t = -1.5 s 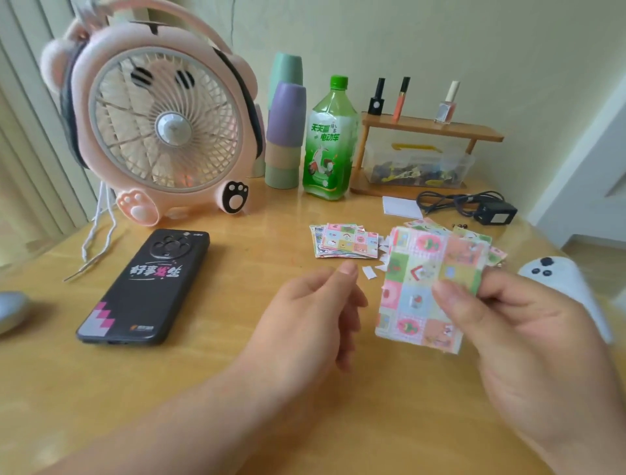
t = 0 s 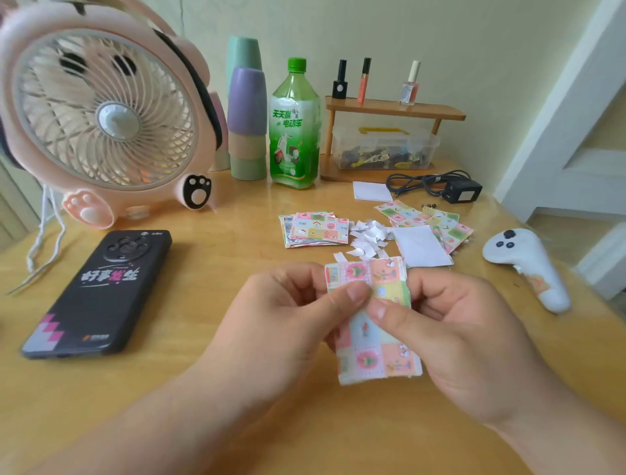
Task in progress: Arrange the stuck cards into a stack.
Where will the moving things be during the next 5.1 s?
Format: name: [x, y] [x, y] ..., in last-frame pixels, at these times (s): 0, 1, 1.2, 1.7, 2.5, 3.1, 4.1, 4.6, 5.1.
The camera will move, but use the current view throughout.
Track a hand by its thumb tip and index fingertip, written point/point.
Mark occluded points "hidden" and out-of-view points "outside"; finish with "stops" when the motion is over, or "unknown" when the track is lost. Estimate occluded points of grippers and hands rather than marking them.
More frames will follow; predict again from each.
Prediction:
pastel patchwork card: [373, 319] [362, 302] [373, 310] [369, 308] [364, 266] [369, 303] [375, 294] [369, 295] [416, 237]
left hand: [369, 287]/[354, 309] [373, 300]/[370, 317] [350, 274]/[373, 315] [331, 264]/[348, 292] [337, 285]/[330, 275] [373, 309]/[363, 315] [348, 287]/[343, 300] [343, 281]/[301, 263] [333, 281]/[327, 281]
right hand: [373, 301]/[388, 316] [379, 296]/[397, 316] [396, 291]/[418, 322] [402, 268]/[395, 311] [401, 305]/[370, 269] [382, 328]/[374, 330] [398, 311]/[368, 285] [387, 306]/[375, 261] [437, 249]/[440, 243]

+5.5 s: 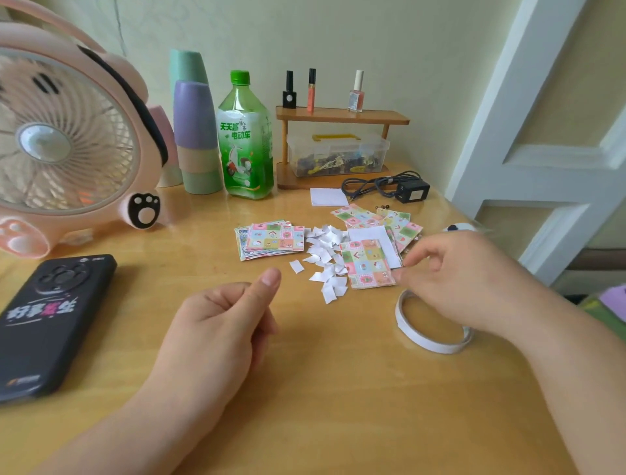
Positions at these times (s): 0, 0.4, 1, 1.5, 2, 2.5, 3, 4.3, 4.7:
white tape roll: [433, 320] [411, 324] [313, 330] [317, 343] [313, 345] [317, 350] [314, 352] [306, 317] [397, 325]
small piece of white tape: hidden hidden hidden hidden [300, 279] [296, 278] [293, 277] hidden [290, 295]
left hand: [280, 265]/[267, 340] [298, 286]/[277, 350] [318, 315]/[321, 293] [308, 299]/[299, 294] [309, 296]/[326, 293] [320, 297]/[328, 301] [314, 289]/[314, 290] [282, 277]/[276, 275] [303, 310]/[304, 294]
right hand: [388, 269]/[400, 267] [417, 324]/[393, 319] [313, 331]/[292, 294] [302, 313]/[306, 309] [307, 298]/[299, 311] [301, 301]/[300, 315] [296, 303]/[300, 304] [305, 323]/[316, 334] [374, 325]/[392, 304]

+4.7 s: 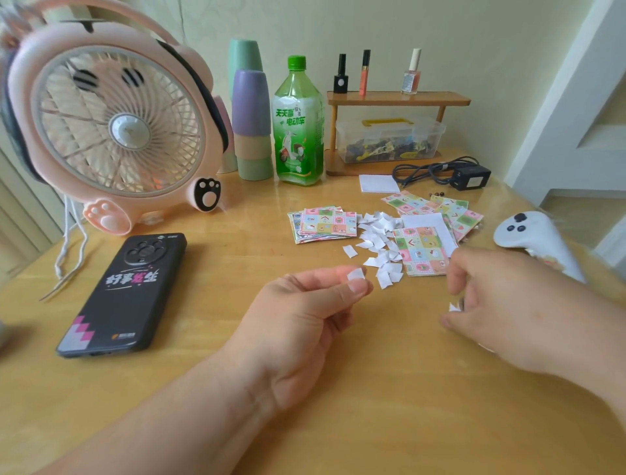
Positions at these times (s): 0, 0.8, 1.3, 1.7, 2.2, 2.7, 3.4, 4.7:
white tape roll: [462, 313] hidden hidden hidden hidden hidden [484, 344] [484, 344]
small piece of white tape: [356, 275] [372, 271] [398, 260] [405, 254] [399, 254] [387, 278] hidden hidden
left hand: [370, 290]/[369, 275] [324, 248]/[374, 272] [313, 242]/[400, 262] [318, 243]/[403, 262] [319, 245]/[403, 263] [309, 232]/[395, 272] [314, 239]/[338, 251] [223, 206]/[281, 229]
right hand: [435, 312]/[457, 291] [383, 292]/[396, 299] [391, 273]/[402, 271] [393, 267]/[408, 260] [397, 267]/[405, 270] [394, 276]/[397, 287] [410, 262]/[426, 265] [327, 235]/[338, 213]

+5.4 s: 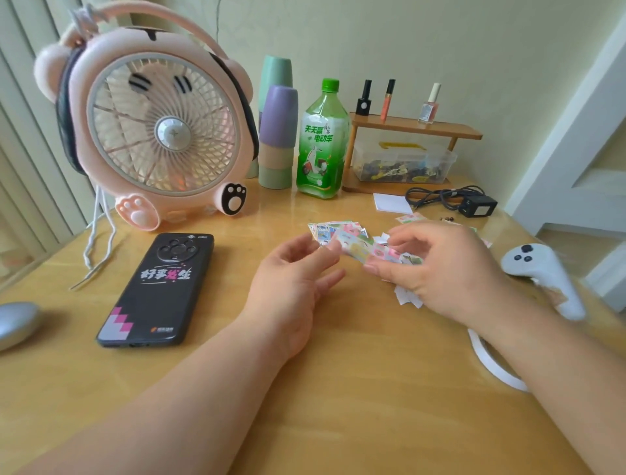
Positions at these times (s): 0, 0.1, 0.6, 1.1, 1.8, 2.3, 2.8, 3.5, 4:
pastel patchwork card with white back: [368, 251] [373, 270] [422, 311] [420, 345] [427, 349] [426, 352] [448, 262] [412, 280] [432, 278]
pink and green patchwork card: hidden hidden [376, 319] [355, 313] [362, 334] stops
white-backed card: hidden hidden hidden hidden [457, 388] [471, 391] [468, 364] [411, 364] [411, 364]
left hand: [337, 246]/[317, 237] [349, 264]/[328, 241] [384, 299]/[352, 255] [349, 287]/[323, 243] [383, 284]/[357, 237] [390, 313]/[395, 257] [388, 279]/[383, 231] [362, 279]/[352, 241] [398, 326]/[378, 266]
right hand: [363, 269]/[383, 248] [365, 295]/[389, 273] [411, 293]/[439, 316] [402, 322]/[460, 345] [401, 317]/[455, 343] [400, 307]/[457, 337] [399, 320]/[442, 350] [438, 327]/[399, 302] [416, 294]/[413, 302]

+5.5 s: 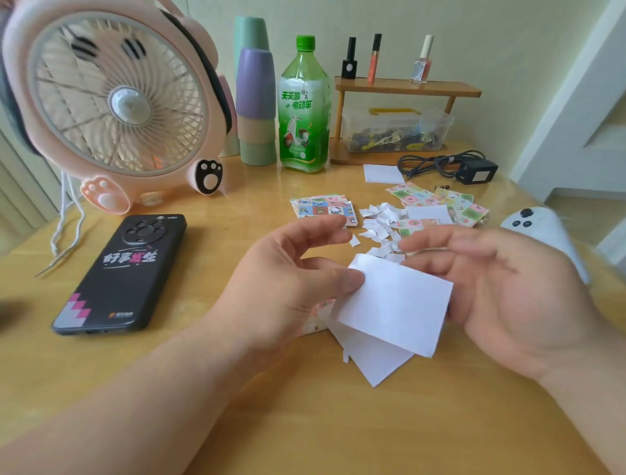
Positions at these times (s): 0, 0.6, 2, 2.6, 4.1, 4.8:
pastel patchwork card with white back: [393, 304] [415, 322] [427, 271] [423, 268] [408, 257] [405, 297]
left hand: [359, 285]/[351, 227] [367, 285]/[356, 230] [371, 291]/[356, 234] [381, 294]/[385, 245] [383, 273]/[387, 270] [376, 268]/[379, 273]
right hand: [444, 252]/[402, 251] [393, 285]/[399, 300] [398, 276]/[397, 296] [402, 271]/[395, 295] [448, 202]/[423, 272] [400, 274]/[412, 297]

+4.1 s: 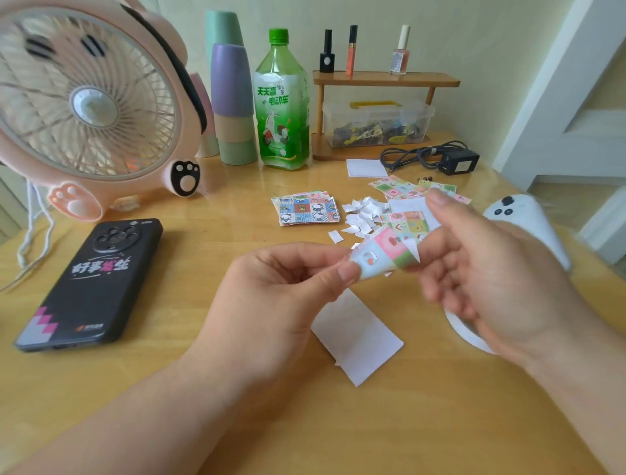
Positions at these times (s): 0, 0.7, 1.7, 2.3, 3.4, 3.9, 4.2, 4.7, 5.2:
pastel patchwork card with white back: [384, 252] [383, 293] [409, 251] [416, 282] hidden [358, 239] [343, 250] [351, 250] [353, 254]
left hand: [358, 269]/[363, 266] [351, 265]/[356, 269] [348, 292]/[305, 196] [353, 311]/[347, 185] [330, 251]/[322, 278] [349, 272]/[345, 277] [326, 257]/[329, 266] [348, 286]/[347, 274] [350, 289]/[349, 278]
right hand: [421, 193]/[402, 266] [377, 269]/[392, 292] [427, 228]/[394, 208] [387, 289]/[397, 302] unknown

